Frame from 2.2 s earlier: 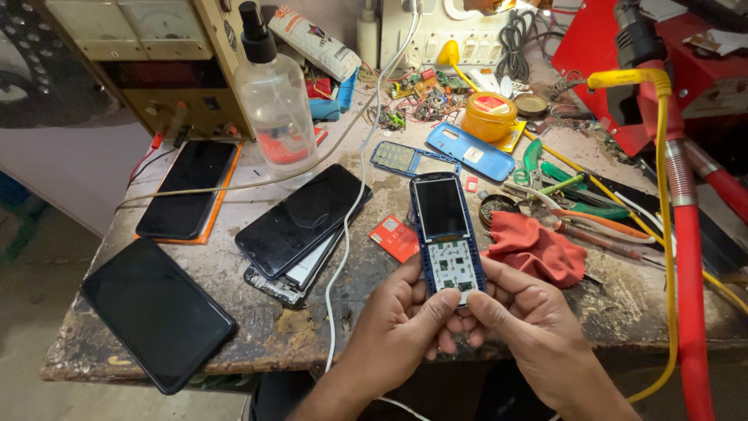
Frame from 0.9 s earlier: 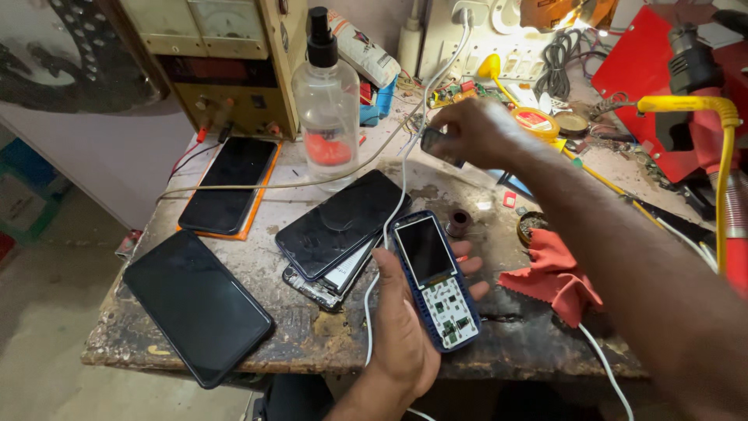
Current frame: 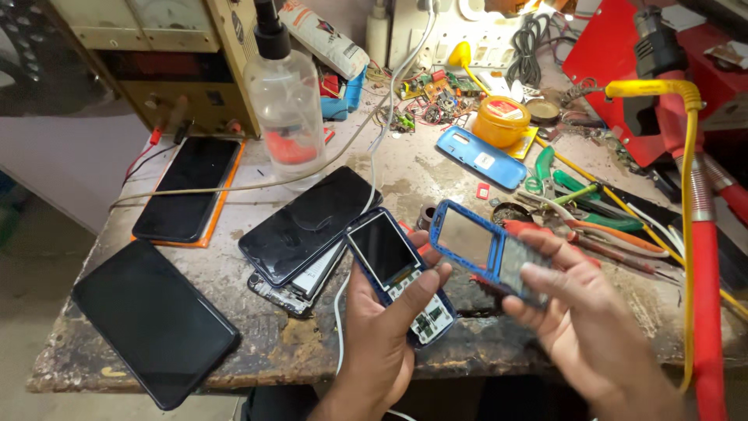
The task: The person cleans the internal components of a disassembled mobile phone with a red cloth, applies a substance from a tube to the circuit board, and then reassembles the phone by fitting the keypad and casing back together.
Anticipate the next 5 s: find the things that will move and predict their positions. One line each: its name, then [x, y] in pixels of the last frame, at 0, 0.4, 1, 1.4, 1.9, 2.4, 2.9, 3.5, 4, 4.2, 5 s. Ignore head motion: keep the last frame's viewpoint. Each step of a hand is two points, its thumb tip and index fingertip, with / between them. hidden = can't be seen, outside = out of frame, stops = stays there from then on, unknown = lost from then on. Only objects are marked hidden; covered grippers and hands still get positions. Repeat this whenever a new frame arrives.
blue feature phone body with exposed circuit board: [400, 277] [400, 277] [413, 276] [461, 322] [433, 273] [445, 273] [479, 274] [477, 253] [498, 294] [503, 291] [470, 281]
blue front casing with keypad: [491, 254] [490, 257] [453, 248] [542, 252] [448, 257] [450, 265] [483, 266] [484, 249] [505, 292] [512, 289] [478, 280]
left hand: [429, 277]/[404, 237] [328, 263]/[397, 228] [358, 255]/[404, 229] [393, 303]/[469, 269] [396, 255]/[419, 223] [432, 251]/[422, 206] [457, 261]/[457, 235] [466, 251]/[461, 218] [483, 305]/[492, 269] [494, 310]/[494, 264] [449, 298]/[452, 266]
right hand: [533, 273]/[523, 241] [517, 278]/[509, 255] [473, 283]/[476, 237] [567, 293]/[557, 244] [470, 302]/[470, 248] [467, 333]/[460, 265] [501, 295]/[485, 258] [512, 255]/[492, 229] [500, 305]/[510, 271] [508, 298]/[520, 270] [522, 279]/[511, 254]

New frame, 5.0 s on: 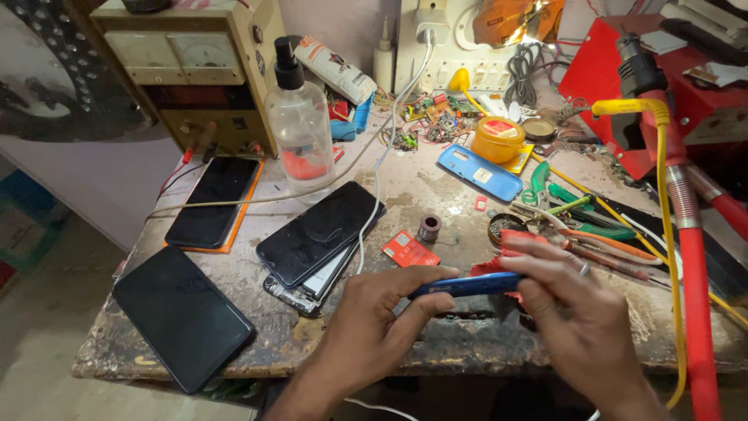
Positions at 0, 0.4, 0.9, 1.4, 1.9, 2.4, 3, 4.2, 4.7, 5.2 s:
blue feature phone body with exposed circuit board: [470, 288] [478, 274] [473, 299] [500, 316] [497, 317] [497, 316] [461, 312] [449, 284] stops
blue front casing with keypad: [470, 281] [478, 262] [470, 287] [500, 307] [497, 309] [497, 309] [456, 305] [438, 290] stops
left hand: [449, 303]/[452, 273] [456, 290]/[456, 255] [473, 311]/[474, 278] [491, 333]/[489, 289] [480, 326]/[486, 299] [483, 334]/[481, 293] [475, 334]/[469, 272] [466, 306]/[439, 245] [469, 311]/[437, 247] [466, 309]/[445, 253]
right hand: [520, 287]/[510, 263] [504, 266]/[499, 244] [491, 300]/[500, 276] [511, 336]/[518, 291] [486, 341]/[490, 295] [503, 326]/[507, 294] [500, 324]/[490, 290] [479, 297]/[476, 258] [477, 299]/[467, 268] [474, 291]/[475, 265]

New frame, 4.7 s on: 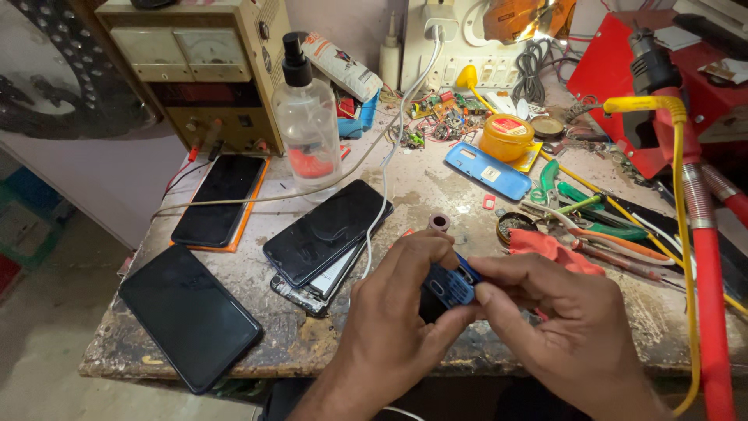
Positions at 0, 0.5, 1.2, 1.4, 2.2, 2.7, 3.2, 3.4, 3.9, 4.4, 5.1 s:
blue feature phone body with exposed circuit board: [453, 284] [457, 284] [454, 275] [452, 275] [457, 274] [470, 271] [468, 268] [465, 268] [470, 267] [464, 256] [456, 276]
blue front casing with keypad: [443, 291] [446, 293] [440, 287] [438, 286] [446, 286] [461, 286] [458, 282] [454, 281] [461, 281] [452, 266] [443, 277]
left hand: [478, 310]/[446, 246] [474, 309]/[455, 252] [467, 301]/[442, 235] [466, 300]/[439, 240] [471, 301]/[446, 237] [481, 293]/[456, 232] [483, 295]/[439, 219] [482, 293]/[437, 220] [484, 290]/[441, 225] [479, 279]/[437, 214] [467, 263]/[440, 215]
right hand: [485, 299]/[475, 267] [482, 290]/[483, 264] [477, 300]/[468, 247] [472, 292]/[466, 246] [477, 278]/[478, 242] [489, 263]/[487, 236] [489, 265]/[487, 239] [487, 263]/[486, 242] [495, 259]/[490, 240] [487, 244]/[483, 223] [478, 247]/[471, 217]

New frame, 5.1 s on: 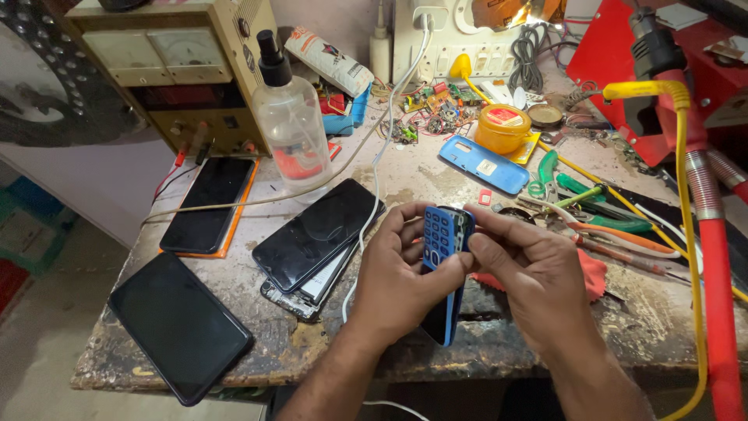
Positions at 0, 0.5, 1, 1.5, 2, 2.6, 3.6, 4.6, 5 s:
blue feature phone body with exposed circuit board: [455, 274] [457, 277] [458, 273] [461, 268] [462, 265] [460, 246] [436, 227] [443, 228] [459, 231]
blue front casing with keypad: [441, 275] [440, 280] [444, 275] [446, 268] [448, 265] [449, 251] [424, 231] [431, 234] [447, 237]
left hand: [465, 261]/[437, 211] [467, 266]/[438, 212] [472, 269]/[439, 213] [469, 264]/[441, 204] [475, 258]/[446, 201] [469, 255]/[437, 192] [439, 237]/[418, 171] [447, 242]/[421, 175] [458, 247]/[433, 180]
right hand: [476, 243]/[469, 212] [478, 249]/[473, 214] [483, 250]/[479, 217] [485, 253]/[513, 197] [485, 253]/[512, 196] [481, 252]/[501, 204] [575, 246]/[572, 233] [677, 226]/[689, 220] [641, 226]/[631, 216]

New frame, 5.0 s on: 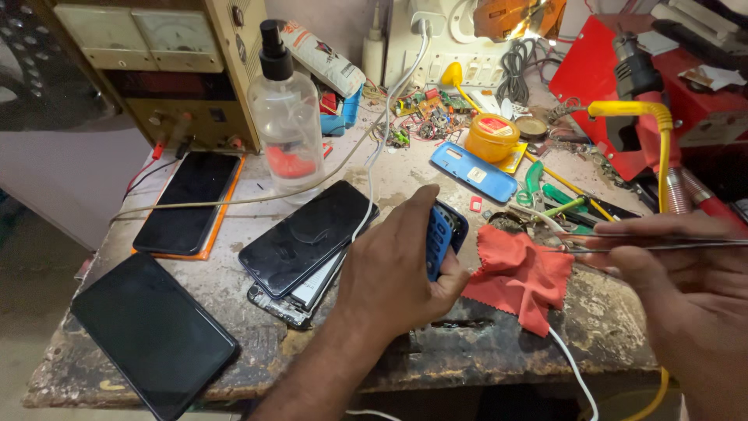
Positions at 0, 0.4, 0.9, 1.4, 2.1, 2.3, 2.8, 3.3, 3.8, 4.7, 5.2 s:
blue feature phone body with exposed circuit board: [450, 237] [457, 243] [459, 244] [461, 244] [461, 243] [457, 241] [430, 275] [430, 284] [434, 282] [434, 262] [448, 235]
blue front casing with keypad: [437, 243] [445, 249] [447, 250] [448, 250] [448, 249] [444, 247] [411, 277] [403, 286] [411, 285] [421, 264] [433, 242]
dark metal tweezers: [654, 242] [601, 211] [562, 213] [556, 191] [558, 222] [624, 200] [595, 226] [564, 245] [556, 240] [587, 207] [534, 244]
left hand: [448, 254]/[426, 185] [450, 258]/[436, 188] [452, 260]/[437, 190] [452, 260]/[439, 191] [451, 257]/[436, 189] [449, 257]/[434, 189] [415, 225]/[435, 187] [406, 224]/[446, 190] [416, 231]/[445, 190] [423, 231]/[428, 180] [452, 252]/[439, 180]
right hand: [621, 237]/[611, 228] [545, 229]/[556, 206] [517, 241]/[518, 225] [517, 223]/[515, 212] [535, 226]/[551, 207] [564, 205]/[586, 189] [545, 241]/[553, 222] [517, 252]/[532, 233] [508, 240]/[523, 229] [543, 208]/[551, 200] [467, 254]/[474, 224]

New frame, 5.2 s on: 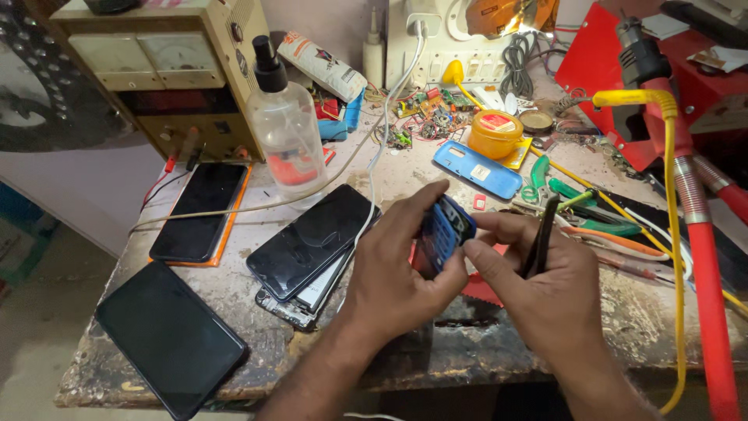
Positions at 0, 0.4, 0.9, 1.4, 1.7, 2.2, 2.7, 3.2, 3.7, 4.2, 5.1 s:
blue feature phone body with exposed circuit board: [452, 234] [462, 237] [467, 240] [466, 251] [480, 263] [462, 243] [465, 245] [477, 247] [475, 253] [466, 242] [466, 238]
blue front casing with keypad: [438, 241] [451, 250] [459, 250] [468, 241] [480, 256] [462, 234] [465, 240] [477, 240] [475, 246] [466, 233] [466, 231]
dark metal tweezers: [541, 240] [534, 241] [563, 253] [575, 267] [555, 285] [552, 269] hidden hidden hidden [585, 243] hidden
left hand: [457, 251]/[440, 179] [465, 260]/[446, 180] [483, 280]/[457, 200] [467, 261]/[468, 237] [470, 272]/[477, 242] [465, 257]/[461, 226] [459, 245]/[454, 228] [467, 260]/[448, 224] [472, 266]/[459, 243] [457, 256]/[445, 236] [457, 252]/[449, 225]
right hand: [473, 252]/[480, 221] [481, 243]/[489, 217] [502, 247]/[501, 221] [491, 266]/[500, 236] [490, 273]/[506, 248] [488, 265]/[493, 236] [468, 253]/[474, 230] [493, 269]/[504, 233] [490, 266]/[502, 238] [545, 236]/[540, 200] [485, 248]/[482, 224]

